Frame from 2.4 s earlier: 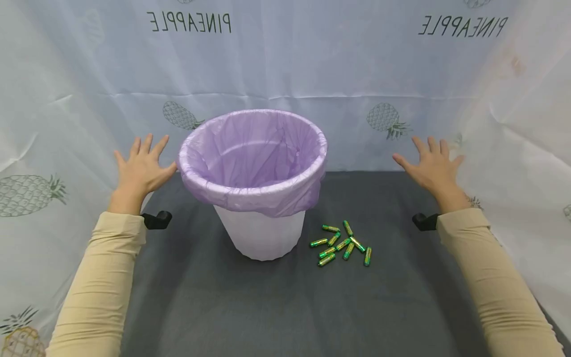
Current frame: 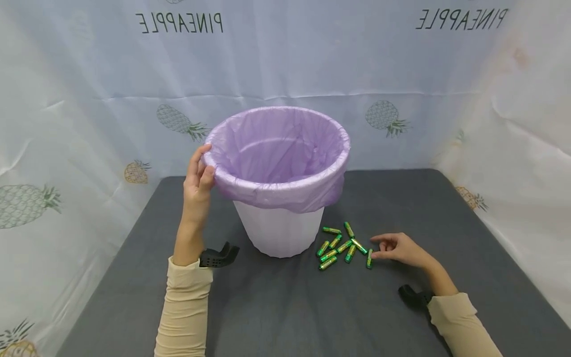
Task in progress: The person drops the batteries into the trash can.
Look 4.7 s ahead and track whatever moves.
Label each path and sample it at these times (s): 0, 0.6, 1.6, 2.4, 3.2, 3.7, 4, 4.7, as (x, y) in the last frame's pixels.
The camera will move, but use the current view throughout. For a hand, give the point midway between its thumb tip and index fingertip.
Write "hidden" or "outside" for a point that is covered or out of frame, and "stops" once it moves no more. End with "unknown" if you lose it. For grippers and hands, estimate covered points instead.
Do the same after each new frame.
white trash can with purple liner: (277, 181) (280, 181) (279, 181) (281, 182) (281, 182) (280, 181) (280, 181) (266, 177)
green and yellow battery: (369, 259) (369, 259) (369, 245) (366, 190) (362, 149) (339, 146) hidden hidden
left hand: (207, 155) (207, 157) (208, 159) (211, 160) (211, 161) (213, 162) (218, 165) (208, 166)
right hand: (375, 251) (373, 260) (371, 248) (370, 193) (365, 149) (342, 145) (344, 146) (359, 194)

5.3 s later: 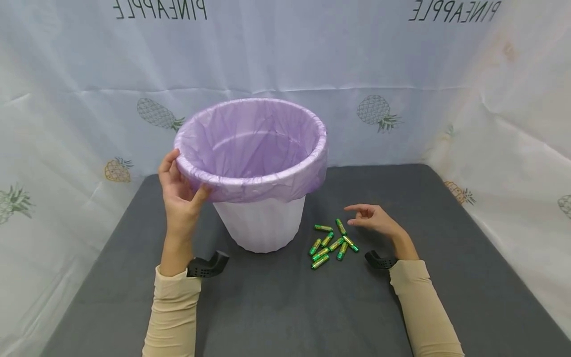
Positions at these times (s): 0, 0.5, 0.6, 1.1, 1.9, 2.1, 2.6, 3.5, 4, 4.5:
green and yellow battery: (341, 227) (341, 227) (341, 227) (341, 227) (338, 225) (339, 224) (341, 223) (344, 205) (345, 196) (348, 178)
right hand: (349, 217) (344, 225) (343, 226) (342, 228) (339, 228) (340, 227) (342, 225) (345, 208) (346, 199) (349, 179)

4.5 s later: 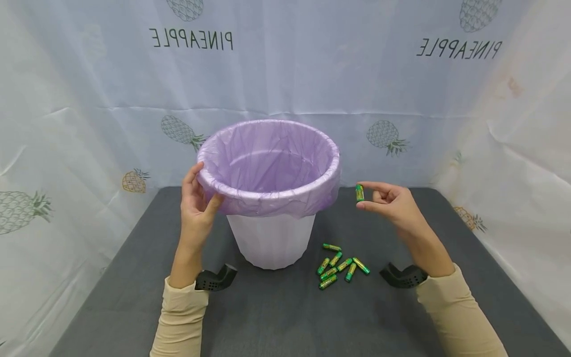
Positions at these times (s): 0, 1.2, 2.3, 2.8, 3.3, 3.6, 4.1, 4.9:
green and yellow battery: (360, 194) (348, 160) (324, 156) hidden hidden hidden hidden hidden
right hand: (360, 196) (348, 162) (323, 156) (325, 158) (335, 163) (349, 176) (359, 212) (355, 244)

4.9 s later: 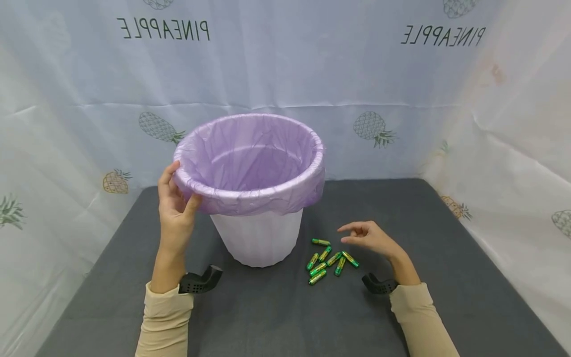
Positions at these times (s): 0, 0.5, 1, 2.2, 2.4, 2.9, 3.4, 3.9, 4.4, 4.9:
green and yellow battery: (351, 259) (351, 259) (351, 259) (349, 253) (348, 251) (350, 247) (346, 235) (344, 221) (342, 212) (343, 196)
right hand: (343, 239) (348, 251) (351, 260) (349, 256) (348, 255) (350, 250) (348, 238) (344, 223) (343, 212) (345, 197)

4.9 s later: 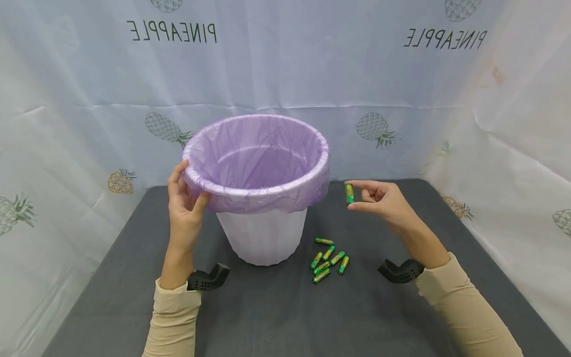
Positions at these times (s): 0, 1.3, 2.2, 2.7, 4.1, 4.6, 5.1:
green and yellow battery: (350, 193) (329, 155) (316, 157) hidden hidden hidden hidden
right hand: (350, 196) (327, 156) (317, 158) (327, 159) (341, 205) (335, 219) (330, 228)

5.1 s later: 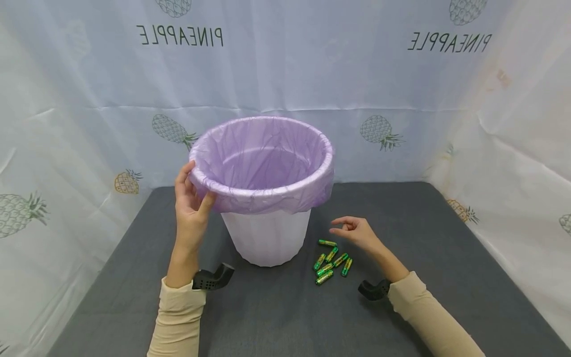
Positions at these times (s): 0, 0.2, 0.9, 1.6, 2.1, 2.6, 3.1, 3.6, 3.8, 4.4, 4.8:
green and yellow battery: (327, 243) (327, 243) (327, 243) (327, 238) (328, 237) (329, 235) (332, 229) (333, 222) (334, 217) (340, 204) (346, 194)
right hand: (333, 229) (330, 233) (326, 240) (331, 243) (335, 242) (334, 241) (339, 234) (341, 227) (342, 223) (349, 209) (354, 200)

